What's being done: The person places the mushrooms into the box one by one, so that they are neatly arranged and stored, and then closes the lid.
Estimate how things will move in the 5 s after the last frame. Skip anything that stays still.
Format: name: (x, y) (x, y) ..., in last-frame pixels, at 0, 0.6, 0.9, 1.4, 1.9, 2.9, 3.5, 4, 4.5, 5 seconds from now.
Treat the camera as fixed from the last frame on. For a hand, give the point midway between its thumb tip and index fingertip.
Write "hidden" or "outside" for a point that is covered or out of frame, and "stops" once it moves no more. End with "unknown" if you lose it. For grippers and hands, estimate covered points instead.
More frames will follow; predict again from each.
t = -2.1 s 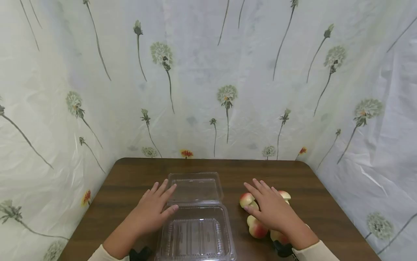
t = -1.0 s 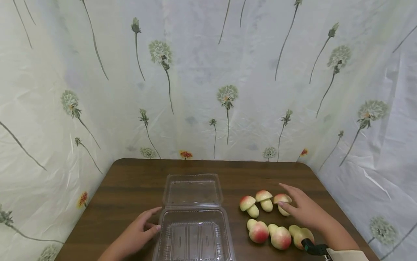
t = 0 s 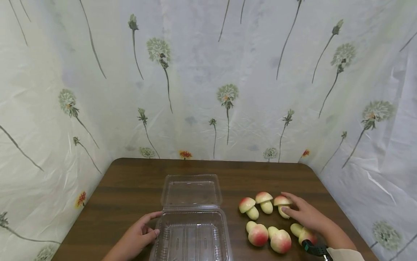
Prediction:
red-capped toy mushroom: (283, 205) (283, 205) (283, 203) (283, 203) (282, 200) (266, 199) (249, 205) (238, 209) (225, 215) (212, 216)
right hand: (286, 197) (287, 202) (287, 201) (288, 200) (287, 199) (271, 196) (255, 204) (245, 207) (233, 211) (222, 213)

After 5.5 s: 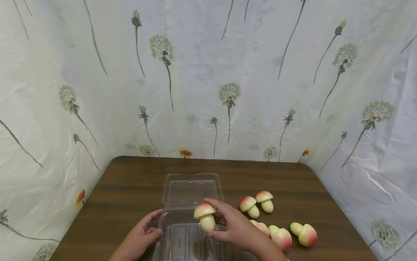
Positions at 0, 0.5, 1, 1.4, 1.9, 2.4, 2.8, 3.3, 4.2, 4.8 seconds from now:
red-capped toy mushroom: (205, 216) (196, 218) (191, 216) (184, 218) (181, 224) (181, 229) (180, 229) (177, 229) (175, 230) (175, 232)
right hand: (214, 212) (205, 214) (199, 213) (193, 215) (189, 220) (188, 225) (188, 226) (186, 225) stops

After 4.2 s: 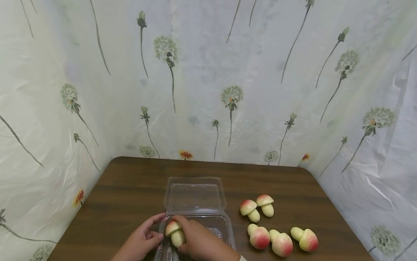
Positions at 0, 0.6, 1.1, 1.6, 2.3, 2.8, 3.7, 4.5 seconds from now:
right hand: (183, 231) (186, 230) (186, 230) (186, 231) (189, 220) (192, 214) (205, 204) (224, 196)

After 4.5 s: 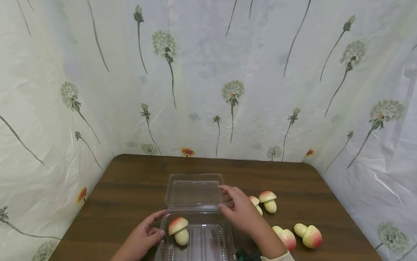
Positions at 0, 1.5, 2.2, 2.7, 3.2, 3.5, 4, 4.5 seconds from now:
right hand: (225, 193) (259, 186) (266, 186) (269, 191) (269, 195) (269, 197) (271, 197) (272, 197)

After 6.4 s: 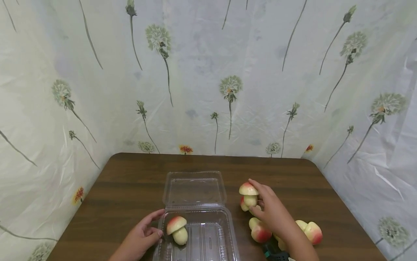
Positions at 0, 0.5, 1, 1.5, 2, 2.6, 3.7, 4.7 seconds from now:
red-capped toy mushroom: (249, 193) (238, 196) (229, 199) (221, 205) (210, 211) (203, 217) (196, 225) (197, 228)
right hand: (255, 191) (246, 195) (238, 199) (229, 204) (220, 209) (212, 213) (205, 222) (206, 225)

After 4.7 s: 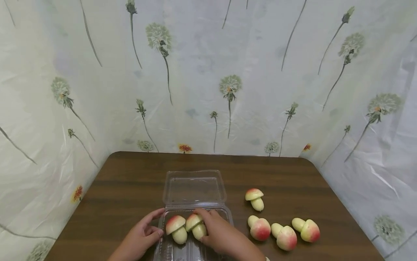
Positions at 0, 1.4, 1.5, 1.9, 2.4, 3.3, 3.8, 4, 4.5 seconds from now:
right hand: (205, 223) (206, 223) (207, 222) (217, 211) (234, 199) (252, 190) (255, 189) (256, 189) (256, 192)

